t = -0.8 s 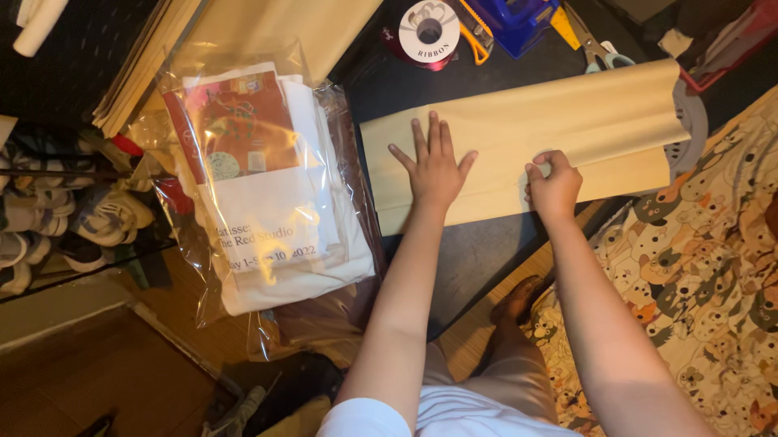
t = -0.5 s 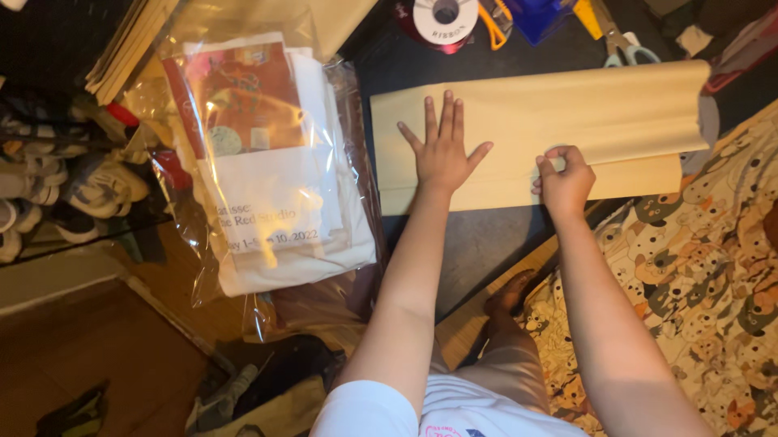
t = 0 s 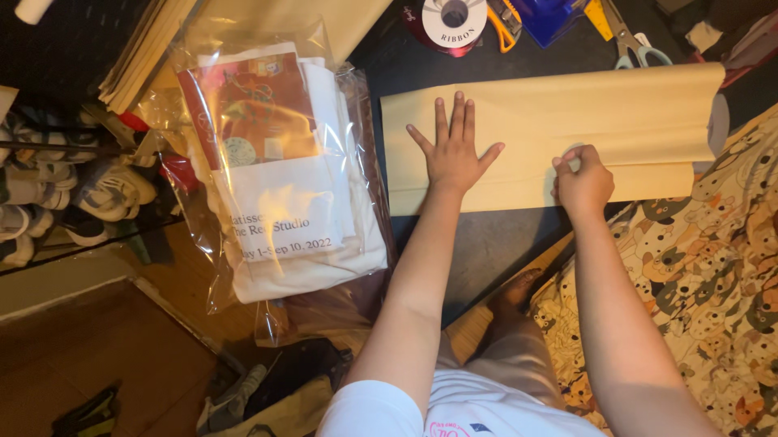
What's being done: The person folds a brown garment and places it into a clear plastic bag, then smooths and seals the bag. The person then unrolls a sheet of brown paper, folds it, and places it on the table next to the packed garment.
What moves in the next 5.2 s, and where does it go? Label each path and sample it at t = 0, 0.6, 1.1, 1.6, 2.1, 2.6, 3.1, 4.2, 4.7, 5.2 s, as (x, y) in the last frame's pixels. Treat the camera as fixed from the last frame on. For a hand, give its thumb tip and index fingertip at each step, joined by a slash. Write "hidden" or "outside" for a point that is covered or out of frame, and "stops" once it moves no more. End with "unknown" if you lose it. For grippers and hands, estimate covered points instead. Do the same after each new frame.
folded brown paper sheet: (547, 137) (542, 161) (538, 143) (525, 153) (517, 163) (526, 131) (525, 144) (516, 139) (510, 145) (631, 101)
piece of clear tape: hidden hidden hidden hidden (544, 77) (510, 155) (496, 185) (495, 174) hidden hidden
left hand: (500, 147)/(467, 101) (491, 174)/(481, 111) (517, 147)/(495, 99) (538, 110)/(536, 97) (526, 108)/(533, 71) (492, 152)/(491, 145) (479, 193)/(489, 181) (494, 198)/(492, 191) (499, 198)/(497, 192) (502, 153)/(510, 130)
right hand: (556, 160)/(564, 164) (478, 130)/(479, 100) (520, 106)/(554, 75) outside/(556, 5) (552, 57)/(548, 56) (508, 163)/(507, 163) (497, 188)/(502, 183) (535, 207)/(533, 195) (526, 210)/(527, 190) (622, 136)/(647, 102)

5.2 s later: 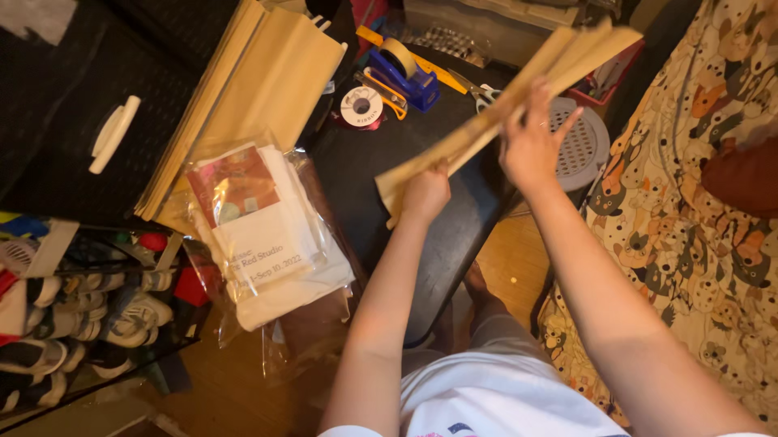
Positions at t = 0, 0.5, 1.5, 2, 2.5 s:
folded brown paper sheet: (504, 112) (482, 101) (399, 151) (395, 148) (385, 150)
left hand: (438, 179)/(439, 160) (427, 150)/(409, 124) (428, 243)/(410, 213) (445, 243)/(424, 215) (443, 242)/(434, 225)
right hand: (505, 134)/(507, 107) (504, 136)/(497, 121) (483, 201)/(456, 185) (489, 200)/(463, 185) (489, 189)/(461, 181)

